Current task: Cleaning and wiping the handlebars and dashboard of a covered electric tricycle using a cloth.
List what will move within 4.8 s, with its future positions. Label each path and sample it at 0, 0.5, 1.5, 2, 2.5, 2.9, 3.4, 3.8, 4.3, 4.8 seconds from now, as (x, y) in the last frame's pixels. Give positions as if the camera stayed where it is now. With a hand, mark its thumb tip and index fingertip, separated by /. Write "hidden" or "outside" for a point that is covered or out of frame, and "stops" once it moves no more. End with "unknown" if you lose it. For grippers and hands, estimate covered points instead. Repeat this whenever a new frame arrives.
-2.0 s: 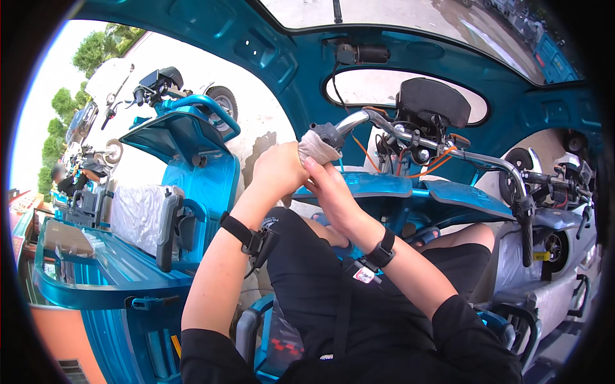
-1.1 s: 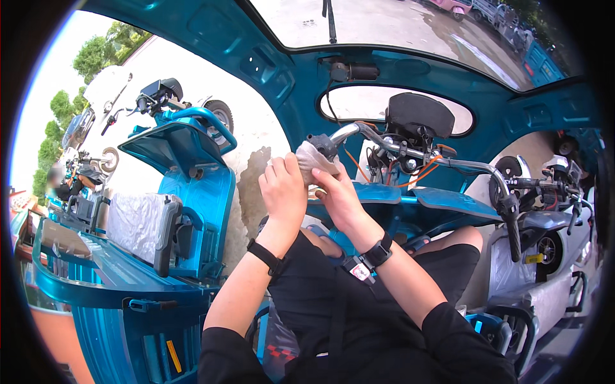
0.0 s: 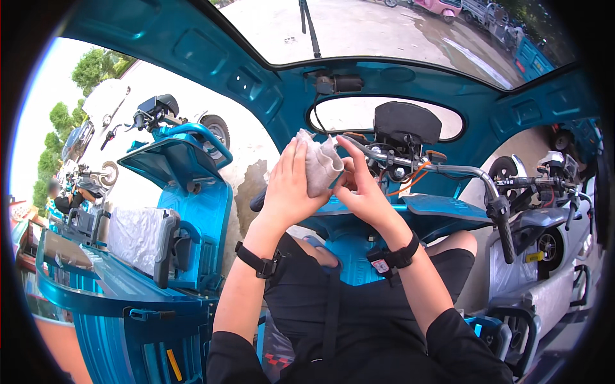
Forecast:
light grey cloth: (321, 165) (331, 186) (336, 148) (327, 144) (321, 149) (318, 154) (328, 149) (324, 145) (316, 174) (316, 163)
left hand: (325, 191)/(301, 141) (338, 171)/(300, 136) (313, 142)/(317, 150) (310, 138)/(299, 149) (323, 150)/(307, 148) (316, 142)/(306, 149) (314, 133)/(310, 149) (318, 143)/(310, 149) (314, 141)/(310, 151) (303, 138)/(303, 152)
right hand: (332, 189)/(333, 151) (352, 198)/(355, 189) (301, 163)/(298, 129) (309, 179)/(323, 149) (304, 197)/(316, 162) (330, 156)/(311, 152) (322, 150)/(318, 152) (327, 155)/(314, 151) (322, 157)/(321, 167) (311, 152)/(306, 158)

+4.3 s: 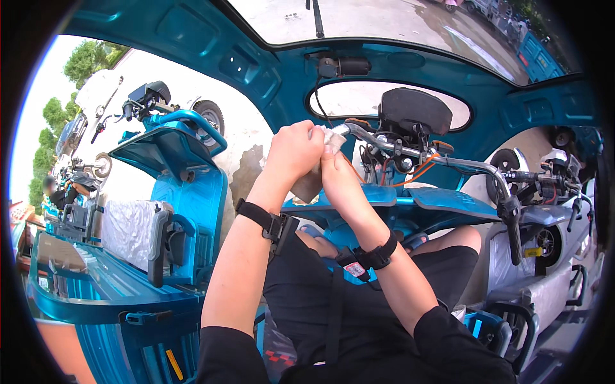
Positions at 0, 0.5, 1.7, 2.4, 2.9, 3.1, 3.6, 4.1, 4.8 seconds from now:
light grey cloth: (319, 165) (319, 154) (307, 167) (312, 139) (302, 143) (310, 149) (312, 151) (309, 154) (259, 203)
left hand: (317, 128)/(312, 139) (304, 125)/(303, 141) (299, 126)/(300, 135) (312, 148)/(293, 132) (311, 163)/(294, 143) (309, 163)/(295, 128) (315, 176)/(299, 131) (314, 178)/(316, 165) (270, 208)/(260, 194)
right hand: (326, 147)/(323, 157) (315, 143)/(308, 148) (335, 158)/(324, 155) (309, 144)/(293, 154) (315, 135)/(303, 140) (322, 136)/(309, 136) (315, 143)/(311, 144) (301, 159)/(302, 159) (262, 219)/(264, 200)

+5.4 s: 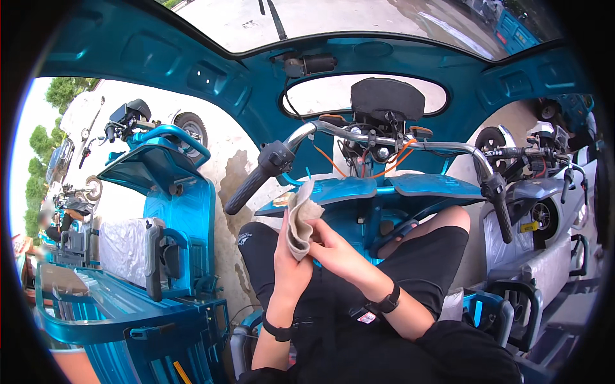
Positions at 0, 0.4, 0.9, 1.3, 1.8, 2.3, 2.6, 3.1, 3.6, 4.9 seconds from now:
light grey cloth: (302, 220) (339, 229) (337, 236) (344, 242) (343, 234) (329, 179) (320, 175) hidden hidden (315, 164)
left hand: (305, 240)/(288, 211) (349, 252)/(324, 218) (351, 258)/(309, 224) (350, 261)/(340, 232) (321, 248)/(302, 229) (324, 202)/(316, 184) (314, 204)/(308, 189) (269, 230)/(269, 221) (246, 230)/(244, 225) (258, 217)/(259, 214)
right hand: (301, 241)/(297, 224) (348, 236)/(348, 208) (353, 258)/(351, 217) (353, 247)/(354, 220) (367, 224)/(371, 215) (352, 192)/(362, 168) (342, 185)/(347, 172) (370, 208)/(363, 204) (327, 181)/(317, 175) (319, 166)/(322, 169)

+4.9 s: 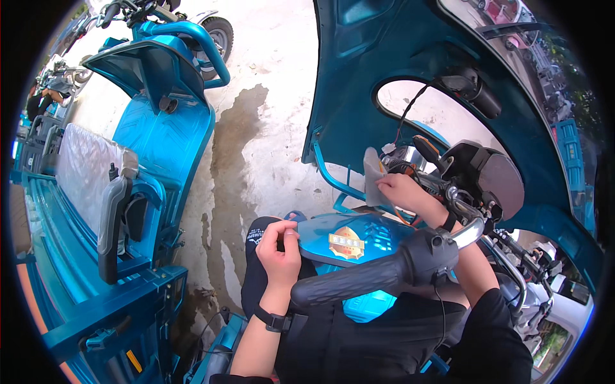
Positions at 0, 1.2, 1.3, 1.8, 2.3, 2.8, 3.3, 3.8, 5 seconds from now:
light grey cloth: (375, 179) (401, 254) (395, 246) (402, 231) (360, 219) (376, 220) (370, 221) (357, 207) (397, 236)
left hand: (286, 229)/(289, 226) (391, 244)/(382, 233) (391, 239)/(383, 224) (406, 248)/(411, 218) (331, 228)/(329, 198) (390, 233)/(388, 202) (375, 230)/(375, 201) (321, 213)/(315, 191) (402, 264)/(406, 224)
right hand: (381, 186)/(379, 187) (431, 281)/(433, 270) (421, 270)/(421, 254) (424, 249)/(422, 231) (334, 228)/(334, 214) (408, 229)/(394, 216) (390, 230)/(378, 217) (334, 215)/(327, 212) (415, 250)/(407, 239)

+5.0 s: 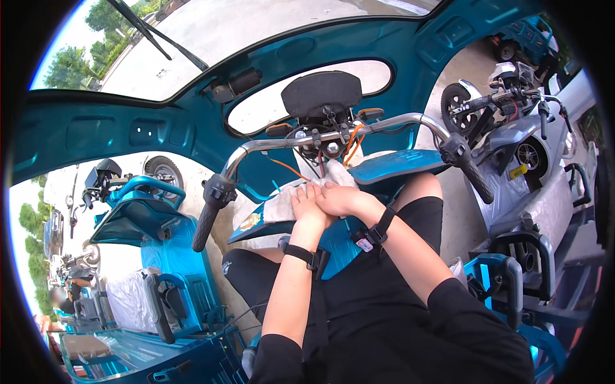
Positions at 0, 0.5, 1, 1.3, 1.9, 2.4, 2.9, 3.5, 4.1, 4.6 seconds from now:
light grey cloth: (306, 196) (310, 186) (308, 186) (312, 194) (314, 197) (317, 203) (311, 194) (333, 177) (374, 174) (382, 176)
chrome handlebar with black grips: (329, 137) (329, 137) (329, 137) (329, 137) (329, 137) (329, 137) (329, 137) (329, 137) (351, 128) (344, 129)
left hand: (335, 210)/(314, 183) (335, 194)/(318, 176) (331, 199)/(316, 178) (330, 210)/(316, 185) (327, 208)/(314, 185) (331, 212)/(320, 192) (323, 206)/(313, 183) (336, 196)/(326, 162) (391, 167)/(380, 165) (388, 172)/(380, 161)
right hand: (316, 193)/(321, 191) (309, 181)/(315, 183) (317, 181)/(319, 184) (319, 194)/(321, 189) (315, 198)/(319, 185) (320, 209)/(324, 189) (326, 203)/(325, 184) (354, 186)/(342, 169) (469, 176)/(469, 157) (460, 149)/(465, 133)

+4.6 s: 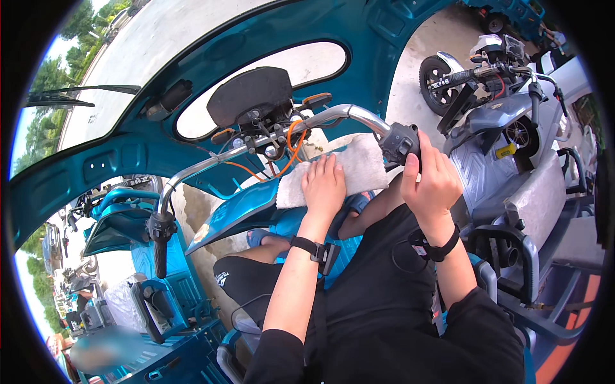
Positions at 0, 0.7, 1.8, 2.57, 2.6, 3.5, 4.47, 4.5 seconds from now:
light grey cloth: (332, 175) (331, 171) (383, 155) (331, 160) (330, 161) (339, 151) (325, 170) (325, 170)
left hand: (338, 170)/(331, 157) (327, 163)/(320, 152) (384, 144)/(368, 135) (327, 151)/(317, 150) (327, 151)/(317, 150) (367, 136)/(361, 144) (314, 182)/(302, 168) (315, 182)/(302, 167)
right hand: (412, 153)/(420, 131) (396, 127)/(401, 93) (391, 150)/(390, 143) (326, 156)/(333, 151) (326, 156)/(332, 151) (371, 144)/(375, 144) (318, 181)/(321, 160) (320, 181)/(322, 160)

